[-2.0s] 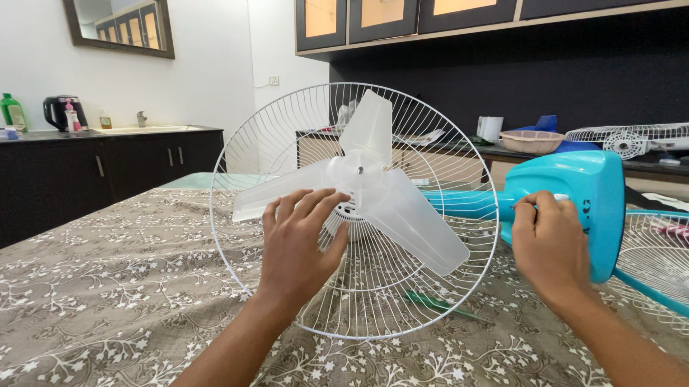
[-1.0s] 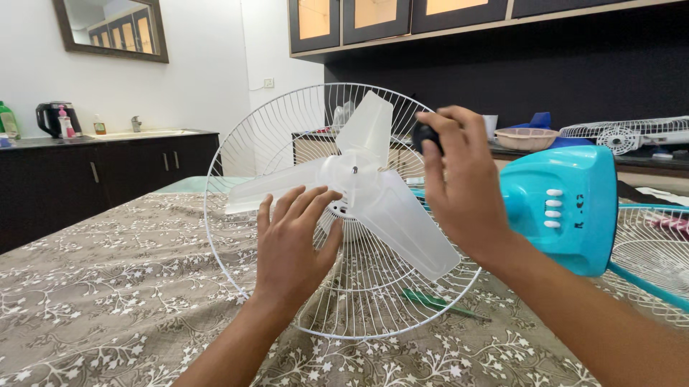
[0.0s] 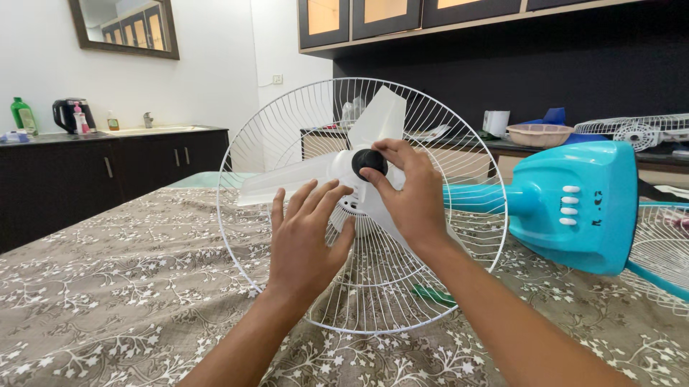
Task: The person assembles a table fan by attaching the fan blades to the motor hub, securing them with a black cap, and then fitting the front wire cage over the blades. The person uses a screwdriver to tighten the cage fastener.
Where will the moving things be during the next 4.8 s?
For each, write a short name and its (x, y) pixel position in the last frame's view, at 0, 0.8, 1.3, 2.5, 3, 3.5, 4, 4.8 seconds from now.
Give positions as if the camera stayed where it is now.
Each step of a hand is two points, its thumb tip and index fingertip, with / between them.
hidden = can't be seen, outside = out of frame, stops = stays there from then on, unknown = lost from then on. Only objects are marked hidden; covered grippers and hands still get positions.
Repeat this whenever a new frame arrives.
left hand: (351, 222)/(347, 192) (367, 210)/(344, 169) (362, 197)/(350, 172) (359, 200)/(346, 174) (356, 197)/(340, 165) stops
right hand: (362, 176)/(377, 149) (369, 177)/(375, 146) (370, 185)/(376, 154) (355, 189)/(384, 159) (354, 188)/(384, 159) (351, 189)/(384, 157) (350, 190)/(384, 156) (351, 194)/(382, 166)

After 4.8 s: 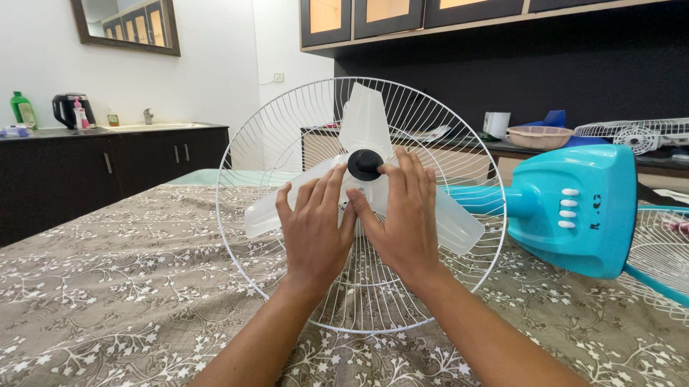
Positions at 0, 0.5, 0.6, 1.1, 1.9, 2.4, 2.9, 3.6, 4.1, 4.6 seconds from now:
right hand: (350, 194)/(381, 166) (349, 192)/(381, 163) (346, 191)/(383, 155) (343, 193)/(382, 160) (348, 196)/(381, 174) (347, 195)/(382, 174) (348, 194)/(380, 171) (343, 192)/(384, 157) stops

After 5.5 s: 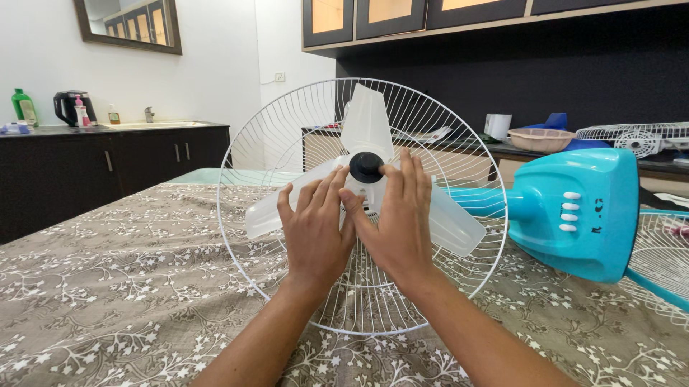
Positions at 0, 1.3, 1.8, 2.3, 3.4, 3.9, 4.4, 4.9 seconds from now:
left hand: (359, 199)/(343, 169) (356, 199)/(342, 169) (339, 185)/(320, 168) (360, 200)/(312, 161) (347, 196)/(336, 194) (357, 199)/(344, 199) (387, 223)/(381, 214) (357, 220)/(367, 205)
right hand: (344, 193)/(382, 166) (353, 181)/(387, 160) (346, 163)/(368, 158) (364, 176)/(352, 156) (357, 175)/(357, 155) (356, 178)/(364, 150) (348, 171)/(364, 157) (352, 173)/(360, 154)

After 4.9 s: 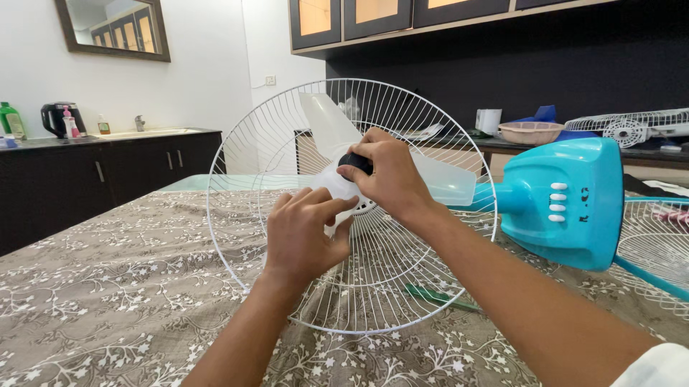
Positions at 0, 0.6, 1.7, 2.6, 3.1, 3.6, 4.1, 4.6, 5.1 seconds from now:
left hand: (347, 219)/(357, 205) (313, 196)/(316, 189) (380, 235)/(369, 223) (342, 228)/(333, 206) (339, 222)/(324, 182) (327, 226)/(328, 185) (329, 215)/(323, 196) (268, 200)/(279, 173) (229, 192)/(223, 164)
right hand: (341, 173)/(349, 154) (340, 171)/(351, 151) (336, 161)/(356, 154) (338, 156)/(366, 151) (342, 150)/(366, 167) (339, 155)/(369, 168) (339, 155)/(371, 168) (378, 218)/(391, 200) (442, 205)/(450, 195)

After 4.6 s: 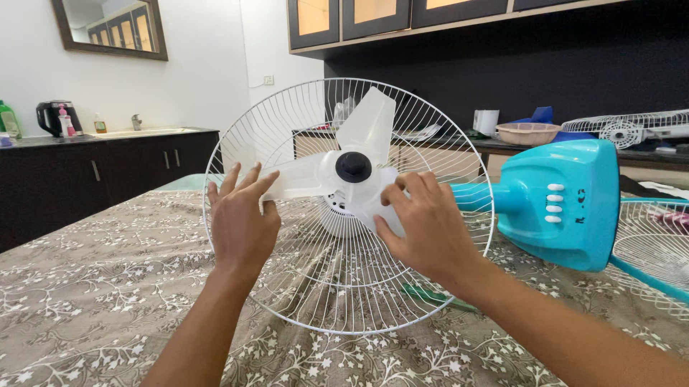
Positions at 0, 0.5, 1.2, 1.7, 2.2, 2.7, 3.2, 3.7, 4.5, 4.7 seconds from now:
turquoise table fan body with white rear cage: (468, 197) (468, 197) (459, 201) (460, 195) (443, 180) stops
front wire cage with turquoise rim: (657, 249) (657, 249) (657, 249) (657, 249) (657, 249) (657, 249) (657, 249) (653, 232) (646, 136) (633, 128)
left hand: (265, 201)/(276, 174) (226, 193)/(220, 165) (230, 202)/(240, 210) (220, 210)/(235, 204) (214, 211)/(227, 206) (226, 205)/(231, 206) (253, 212)/(213, 175) (278, 200)/(274, 180) (286, 204)/(284, 185) (286, 203)/(284, 185)
right hand: (375, 220)/(388, 201) (440, 207)/(448, 197) (544, 198)/(584, 156) (561, 194)/(610, 173) (526, 198)/(573, 187) (533, 204)/(569, 185) (570, 233)/(593, 203) (581, 258)/(592, 244) (577, 156)/(593, 155) (565, 136)/(587, 124)

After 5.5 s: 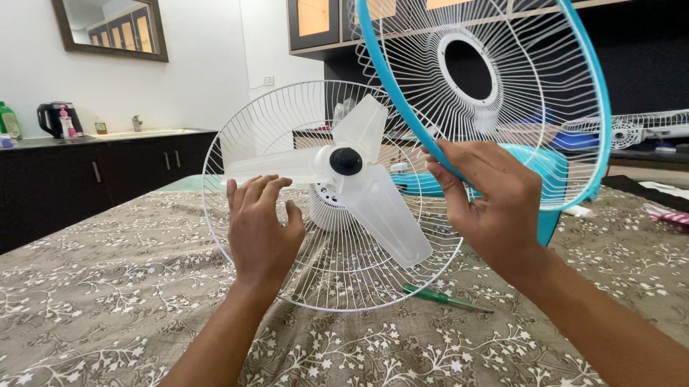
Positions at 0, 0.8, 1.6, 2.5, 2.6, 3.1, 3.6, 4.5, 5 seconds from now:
front wire cage with turquoise rim: (479, 86) hidden (336, 150) (340, 165) (341, 167) (336, 182) stops
left hand: (290, 204)/(287, 185) (293, 196)/(290, 180) (199, 160)/(206, 164) (191, 192)/(202, 181) (191, 190)/(204, 178) (192, 190)/(204, 184) (190, 192)/(197, 181) (197, 195)/(201, 184) (197, 195)/(203, 183)

